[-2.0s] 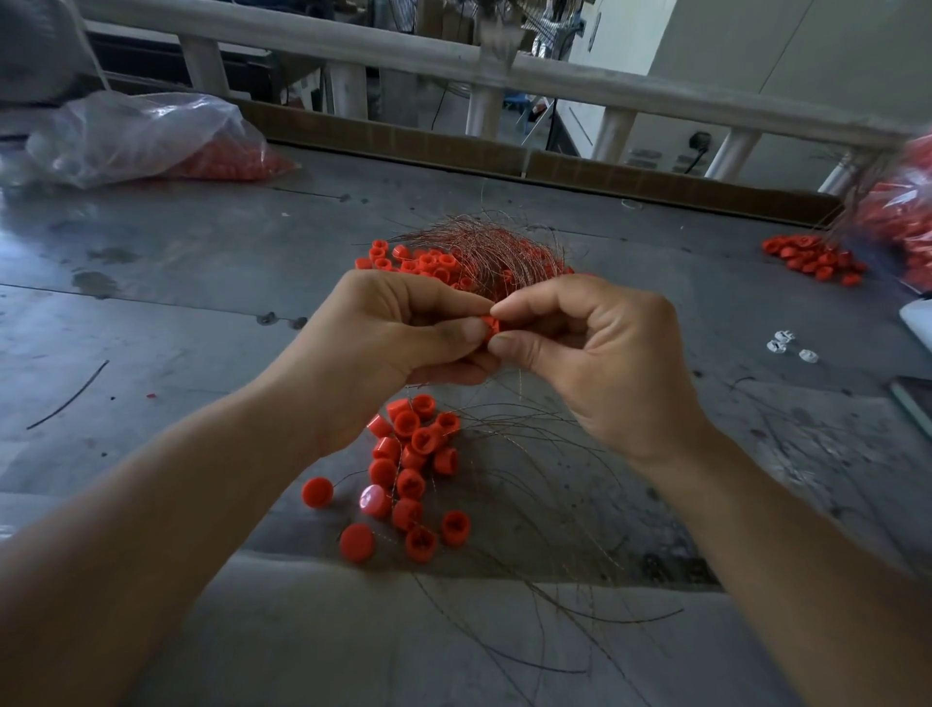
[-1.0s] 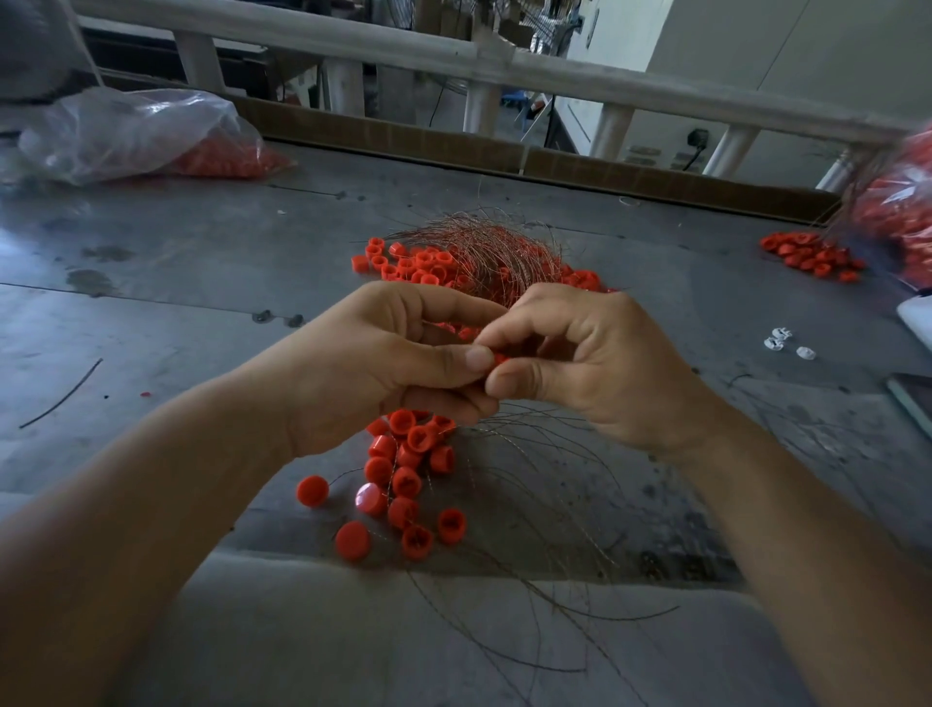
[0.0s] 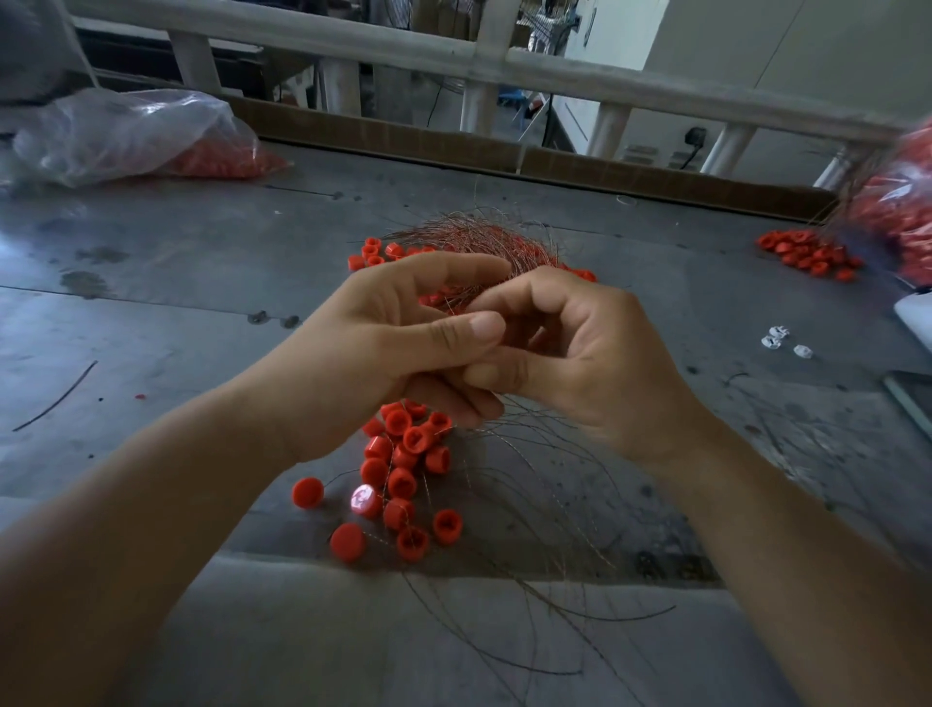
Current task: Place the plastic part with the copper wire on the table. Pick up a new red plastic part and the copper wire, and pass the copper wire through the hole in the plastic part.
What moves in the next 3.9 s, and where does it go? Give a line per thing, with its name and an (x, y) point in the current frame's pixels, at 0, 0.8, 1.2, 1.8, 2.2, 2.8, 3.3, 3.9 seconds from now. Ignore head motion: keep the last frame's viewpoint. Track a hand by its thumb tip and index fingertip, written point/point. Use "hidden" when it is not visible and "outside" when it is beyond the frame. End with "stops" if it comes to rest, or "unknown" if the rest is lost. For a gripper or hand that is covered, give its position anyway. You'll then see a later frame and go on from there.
thin copper wire: (518, 413) (512, 360) (498, 407) (506, 427) hidden hidden hidden hidden
left hand: (496, 329)/(522, 274) (444, 306)/(453, 280) (449, 423)/(458, 403) (459, 370)/(447, 373) (389, 322)/(391, 270) (390, 313)/(405, 300) (373, 265)/(395, 255) (452, 326)/(478, 281)
right hand: (462, 370)/(458, 322) (498, 326)/(507, 347) (488, 402)/(503, 413) (483, 451)/(493, 435) (480, 425)/(501, 424) (489, 389)/(511, 393) (573, 307)/(574, 308) (603, 272)/(599, 284)

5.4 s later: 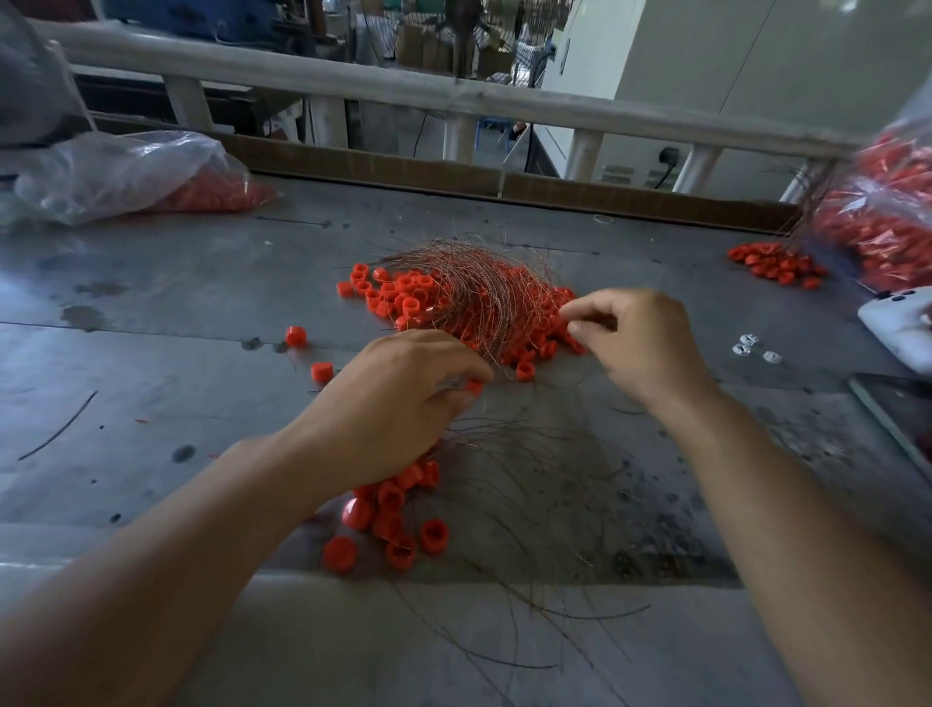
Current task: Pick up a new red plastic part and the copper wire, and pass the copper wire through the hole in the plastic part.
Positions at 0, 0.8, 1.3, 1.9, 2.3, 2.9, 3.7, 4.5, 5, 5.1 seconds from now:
red plastic cap: (473, 385) (471, 355) (470, 342) (456, 327) (457, 324) (469, 317) (461, 319) (461, 322) (464, 329) (464, 331)
thin copper wire: (546, 296) (712, 276) (506, 305) (480, 360) (482, 362) (482, 363) (479, 372) (481, 389) stops
left hand: (474, 382)/(501, 367) (472, 389)/(490, 346) (466, 377)/(489, 336) (459, 363)/(473, 325) (459, 362)/(471, 325) (443, 350)/(482, 310) (444, 349)/(479, 310) (449, 347)/(479, 319) (453, 350)/(481, 325) (448, 351)/(481, 327)
right hand: (568, 320)/(556, 304) (761, 163)/(783, 151) (498, 312)/(507, 301) (462, 344)/(466, 342) (466, 344)/(473, 345) (477, 333)/(486, 333) (491, 342)/(500, 317) (560, 347)/(550, 327) (559, 333)/(573, 334) (575, 313)/(582, 306)

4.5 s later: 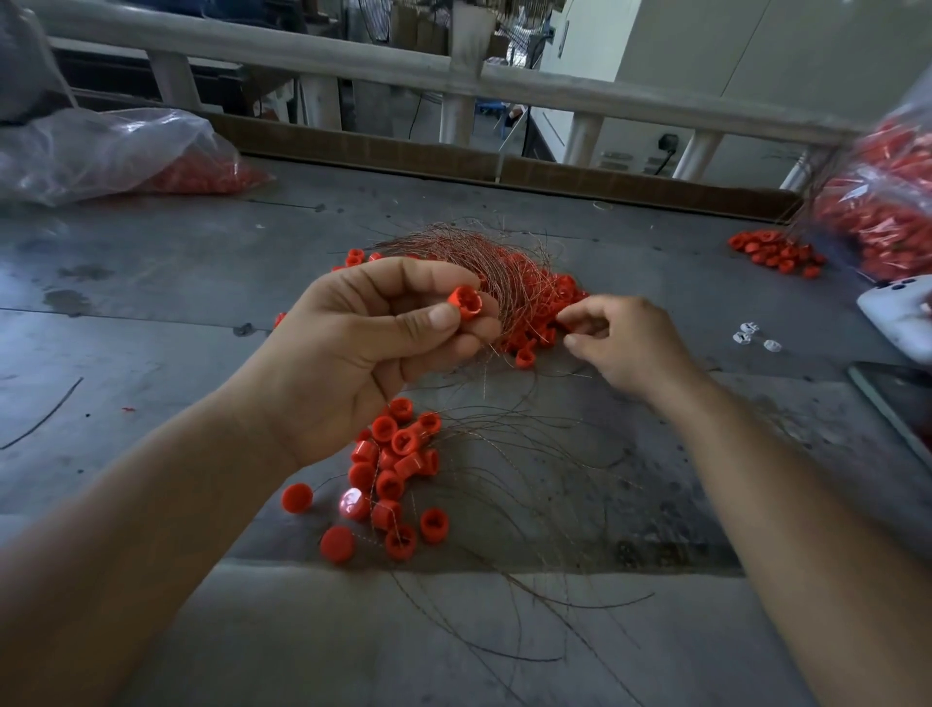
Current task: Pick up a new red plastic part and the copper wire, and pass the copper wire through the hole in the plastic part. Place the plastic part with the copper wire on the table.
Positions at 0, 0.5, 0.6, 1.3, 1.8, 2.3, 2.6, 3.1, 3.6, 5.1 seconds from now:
red plastic cap: (465, 302) (467, 309) (466, 312) (458, 316) (458, 321) (451, 320) (455, 328) (463, 333) (470, 349) (472, 328)
thin copper wire: (485, 372) (486, 375) (486, 376) (480, 371) (480, 374) (479, 377) (481, 385) (482, 392) (491, 411) (502, 382)
small red plastic insert: hidden hidden (589, 300) (508, 295) (500, 295) (469, 319) (464, 327) (467, 333) (473, 349) (477, 327)
left hand: (451, 328)/(483, 299) (455, 331)/(484, 305) (450, 333)/(485, 308) (448, 339)/(478, 316) (449, 344)/(479, 319) (446, 343)/(467, 310) (453, 351)/(467, 316) (457, 355)/(477, 326) (456, 367)/(484, 321) (460, 339)/(475, 263)
right hand: (561, 333)/(550, 313) (560, 318)/(575, 319) (577, 298)/(585, 290) (513, 298)/(491, 290) (502, 301)/(482, 285) (450, 335)/(452, 298) (452, 339)/(456, 285) (455, 341)/(459, 303) (452, 370)/(427, 327) (469, 318)/(453, 303)

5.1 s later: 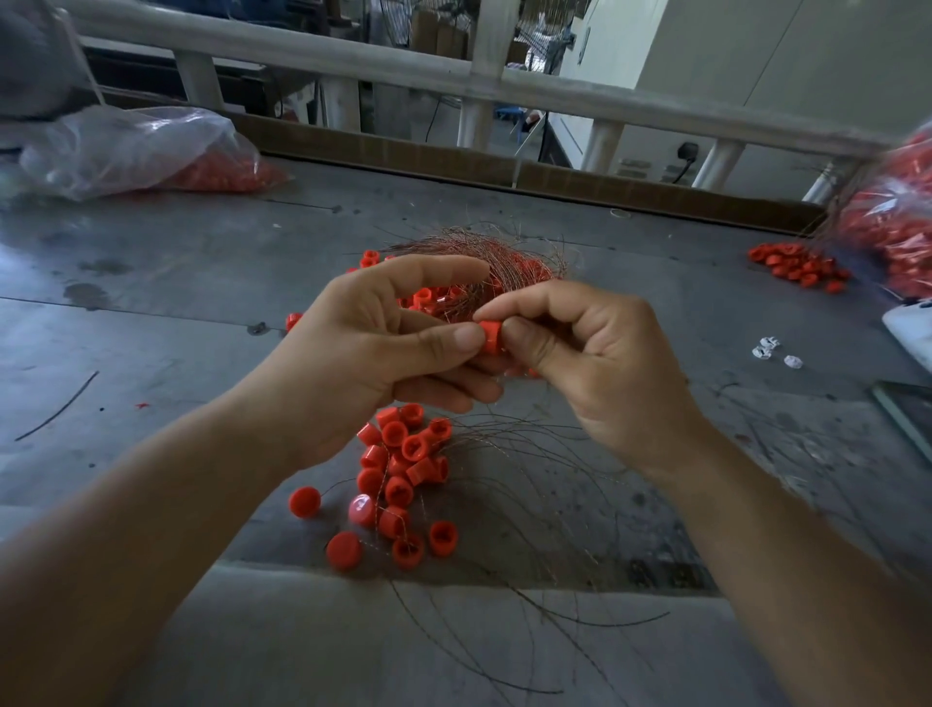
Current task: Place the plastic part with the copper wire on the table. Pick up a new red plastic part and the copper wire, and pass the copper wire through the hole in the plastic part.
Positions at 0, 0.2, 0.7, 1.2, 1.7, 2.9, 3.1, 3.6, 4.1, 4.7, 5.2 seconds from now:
red plastic cap: (489, 337) (488, 350) (445, 299) hidden hidden hidden hidden hidden hidden hidden hidden
thin copper wire: (518, 394) (517, 399) (497, 375) (493, 407) (489, 421) hidden hidden hidden hidden hidden hidden
small red plastic insert: (495, 337) (491, 350) (449, 299) hidden hidden hidden hidden hidden hidden hidden hidden
red plastic cap: hidden hidden hidden hidden hidden (387, 309) (409, 315) (479, 359) (508, 388) (509, 342) (447, 268)
thin copper wire: hidden hidden hidden hidden hidden hidden (550, 332) (564, 270) (494, 342) (520, 319) (553, 319)
left hand: (478, 349)/(495, 271) (501, 359)/(517, 293) (458, 306)/(466, 293) (426, 402)/(437, 391) (426, 357)/(424, 361) (386, 311)/(400, 288) (417, 319)/(425, 305) (503, 377)/(521, 353) (523, 401)/(556, 364) (511, 362)/(534, 328) (450, 288)/(468, 253)
right hand: (486, 327)/(471, 311) (476, 330)/(465, 323) (482, 348)/(483, 345) (480, 386)/(495, 396) (478, 424)/(480, 422) (547, 342)/(555, 332) (551, 332)/(551, 338) (606, 241)/(610, 260) (495, 315)/(500, 321) (513, 317)/(501, 317) (572, 276)/(555, 299)

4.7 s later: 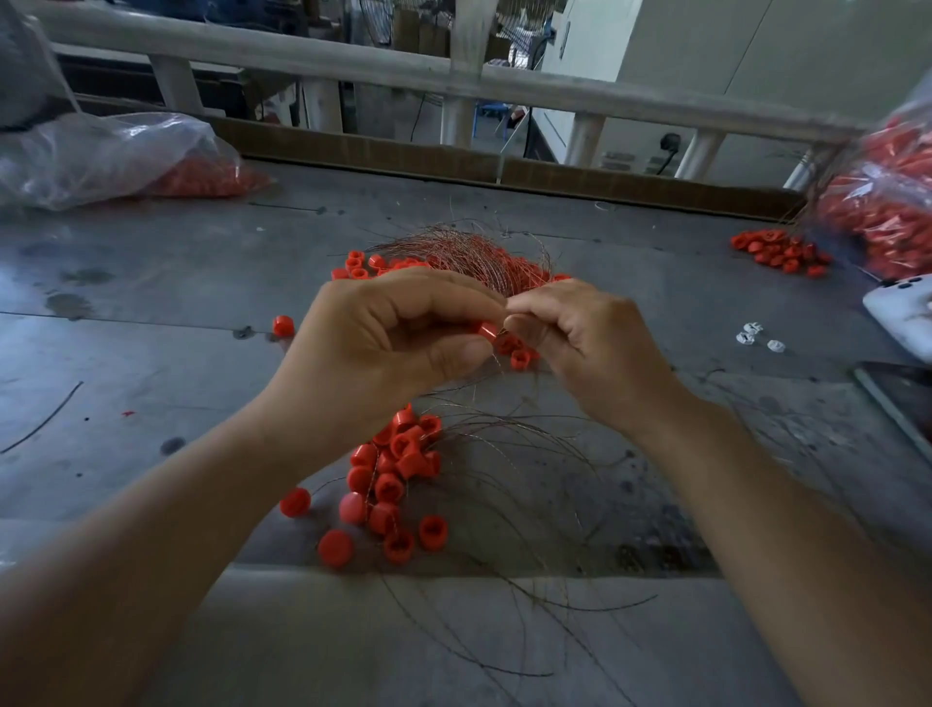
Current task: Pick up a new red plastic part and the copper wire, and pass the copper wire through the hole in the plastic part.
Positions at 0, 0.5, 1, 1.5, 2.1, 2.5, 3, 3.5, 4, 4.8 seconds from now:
red plastic cap: (491, 334) (426, 263) (426, 261) (451, 289) (448, 287) (473, 322) (455, 300) (462, 303) (450, 313) (468, 297)
thin copper wire: (504, 312) (536, 311) (537, 290) (538, 265) (552, 243) (610, 210) (502, 254) (507, 293) (493, 288) (491, 302)
left hand: (493, 353)/(514, 318) (430, 282)/(447, 247) (424, 282)/(452, 257) (451, 312)/(477, 278) (439, 311)/(477, 283) (464, 342)/(501, 321) (448, 322)/(482, 298) (464, 330)/(483, 298) (465, 356)/(464, 299) (455, 346)/(482, 282)
right hand: (496, 310)/(486, 311) (553, 268)/(538, 291) (536, 300)/(592, 241) (559, 236)/(547, 251) (570, 243)/(551, 258) (578, 244)/(593, 243) (536, 251)/(527, 227) (521, 282)/(508, 282) (509, 284)/(504, 303) (486, 291)/(490, 318)

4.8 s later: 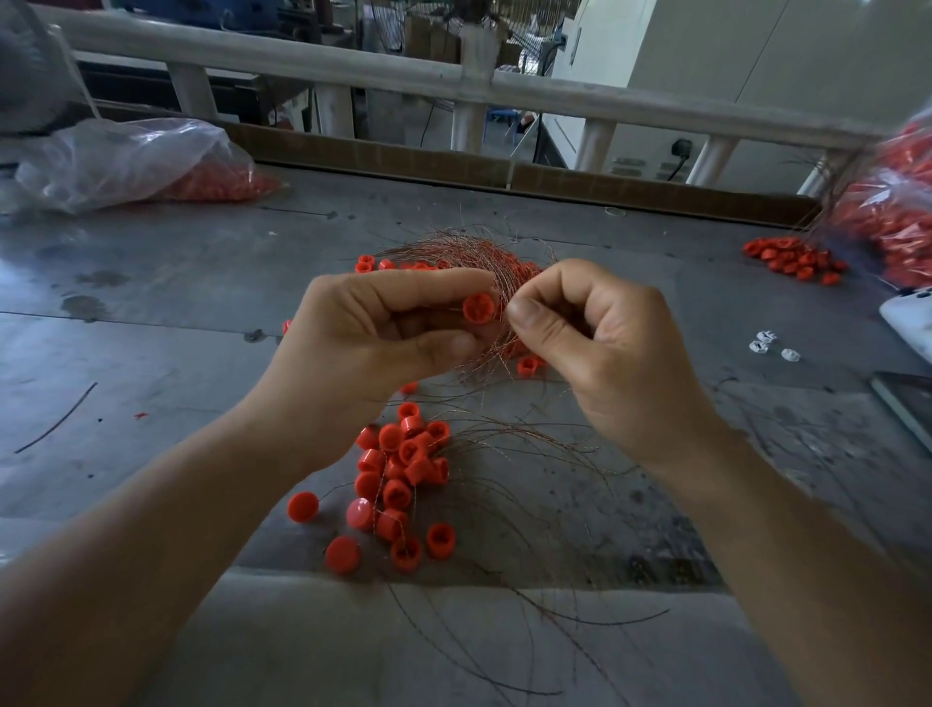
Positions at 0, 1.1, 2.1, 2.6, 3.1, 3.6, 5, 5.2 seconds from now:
thin copper wire: (502, 312) (506, 318) (498, 376) (489, 384) (492, 386) (489, 389) (493, 380) (490, 382)
small red plastic insert: hidden hidden hidden hidden hidden (625, 325) (521, 304) (517, 309)
left hand: (466, 356)/(493, 292) (472, 339)/(504, 285) (463, 337)/(499, 306) (465, 339)/(499, 303) (465, 343)/(499, 308) (467, 344)/(501, 309) (461, 344)/(500, 306) (460, 345)/(501, 308)
right hand: (497, 301)/(501, 328) (506, 302)/(508, 324) (629, 275)/(622, 288) (582, 340)/(588, 334) (591, 324)/(609, 326) (612, 304)/(630, 312) (528, 314)/(510, 301) (526, 314)/(509, 308)

